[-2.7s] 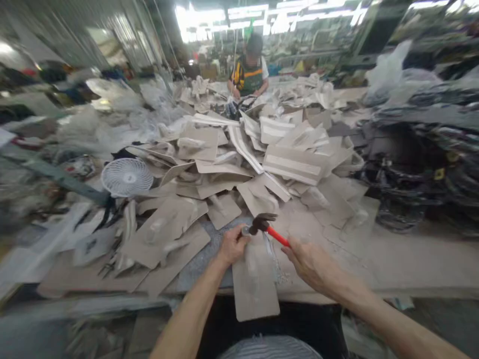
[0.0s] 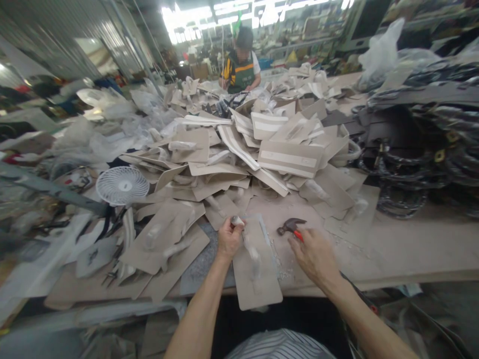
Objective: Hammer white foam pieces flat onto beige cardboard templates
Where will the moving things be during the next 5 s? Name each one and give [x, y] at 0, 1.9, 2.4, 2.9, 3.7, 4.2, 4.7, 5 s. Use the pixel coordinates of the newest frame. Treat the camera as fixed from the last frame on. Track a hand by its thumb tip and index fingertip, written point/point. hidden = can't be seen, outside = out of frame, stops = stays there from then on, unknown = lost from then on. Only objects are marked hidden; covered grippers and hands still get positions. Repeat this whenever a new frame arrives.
red-handled claw hammer: [307, 245] hidden hidden [305, 239] [305, 239] [309, 241] [310, 248] [288, 235]
small metal punch: [237, 221] hidden hidden [217, 212] [237, 223] [240, 224] [246, 227] [246, 226]
beige panel with white-wrapped handle: [254, 264] hidden hidden [264, 257] [258, 268] stops

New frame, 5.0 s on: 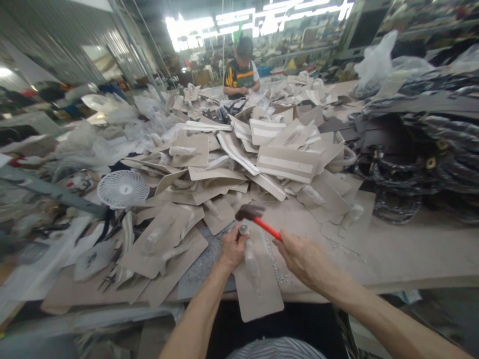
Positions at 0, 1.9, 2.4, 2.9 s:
red-handled claw hammer: [282, 239] [298, 246] stops
small metal punch: [244, 230] [229, 225] [233, 224] hidden
beige panel with white-wrapped handle: [257, 275] [71, 321] hidden hidden
beige panel with white-wrapped handle: [161, 239] [161, 239] [158, 241] [235, 253]
left hand: [246, 235]/[247, 231] [231, 227]/[232, 227] [238, 228]/[237, 225] [220, 221]/[232, 232]
right hand: [278, 242]/[282, 249] [141, 296]/[144, 296] [170, 258]/[171, 256] [244, 234]/[243, 219]

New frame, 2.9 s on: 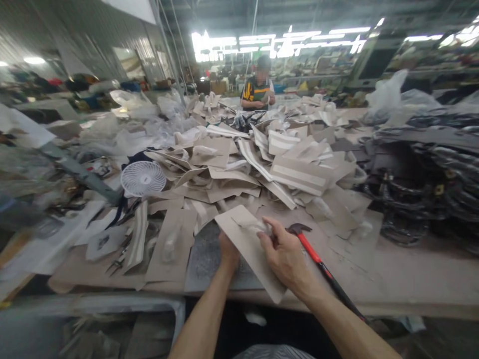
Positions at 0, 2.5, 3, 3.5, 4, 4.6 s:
red-handled claw hammer: [316, 259] [299, 259] [306, 262] [312, 234] [315, 222] [305, 246]
beige panel with white-wrapped handle: [252, 249] [262, 272] stops
left hand: [233, 221]/[243, 233] [257, 230]/[258, 229] [256, 230]/[256, 229] [256, 233]/[258, 230] stops
right hand: [262, 232]/[261, 219] [294, 258]/[299, 271] [298, 260]/[304, 271] [303, 240]/[308, 250] [307, 230]/[309, 238] [290, 255]/[286, 244]

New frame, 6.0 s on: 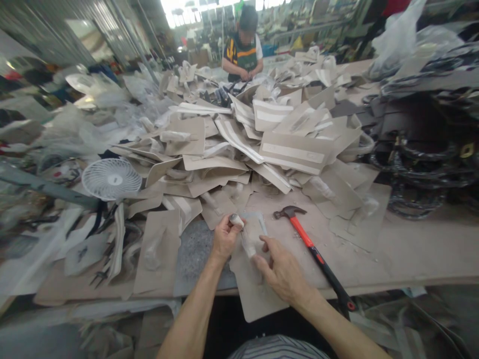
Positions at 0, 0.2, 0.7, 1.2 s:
red-handled claw hammer: [310, 246] [309, 245] [308, 251] [289, 238]
right hand: [257, 254]/[260, 239] [287, 244]/[293, 236] [300, 252]/[305, 256] [285, 240]/[293, 248]

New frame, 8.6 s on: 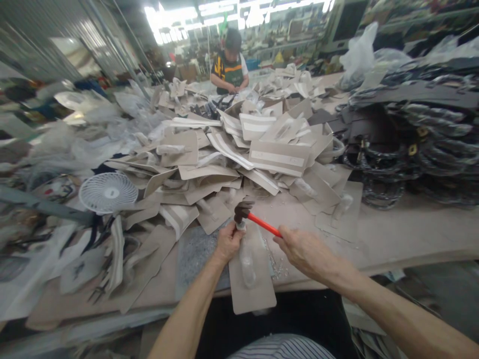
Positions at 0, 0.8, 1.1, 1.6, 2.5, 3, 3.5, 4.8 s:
red-handled claw hammer: [277, 233] [292, 236] [301, 242] [301, 242] [299, 239] [281, 231] [273, 240] [286, 242]
small metal punch: [240, 226] [240, 226] [234, 222] [223, 220] [237, 225] [239, 227] [240, 229] [217, 229]
left hand: [243, 229]/[245, 226] [244, 231]/[245, 225] [240, 224]/[237, 219] [230, 222]/[224, 215] [240, 229]/[240, 223] [242, 233]/[245, 229] [243, 233]/[245, 229] [224, 232]/[221, 228]
right hand: [277, 234]/[283, 239] [287, 244]/[283, 235] [245, 267]/[240, 264] [244, 250]/[245, 235] [301, 245]/[303, 244] [277, 237]/[283, 244] [276, 241]/[282, 248] [133, 288]/[131, 285]

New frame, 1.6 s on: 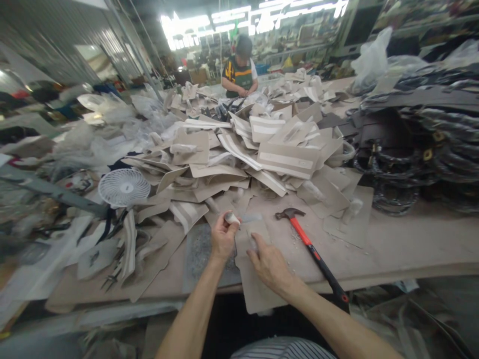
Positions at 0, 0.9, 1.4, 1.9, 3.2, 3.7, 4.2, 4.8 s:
red-handled claw hammer: [308, 244] [306, 241] [289, 230] [281, 239] [293, 243] stops
small metal punch: [231, 218] [244, 224] [246, 226] [247, 228] [224, 228] [226, 227] [213, 231] [238, 223]
beige panel with white-wrapped handle: [154, 259] [154, 259] [154, 259] [154, 259] [154, 259] [146, 264] [243, 249] [253, 267]
left hand: [238, 220]/[232, 213] [247, 228]/[247, 223] [249, 232]/[251, 228] [250, 232]/[252, 229] [231, 231]/[228, 227] [232, 230]/[228, 227] [220, 231]/[216, 227] [244, 226]/[242, 222]
right hand: [250, 249]/[252, 234] [308, 247]/[309, 247] [285, 236]/[290, 244] [284, 240]/[289, 247] [146, 276]/[145, 274] [148, 264]/[144, 265] [243, 240]/[243, 222] [245, 257]/[248, 240]

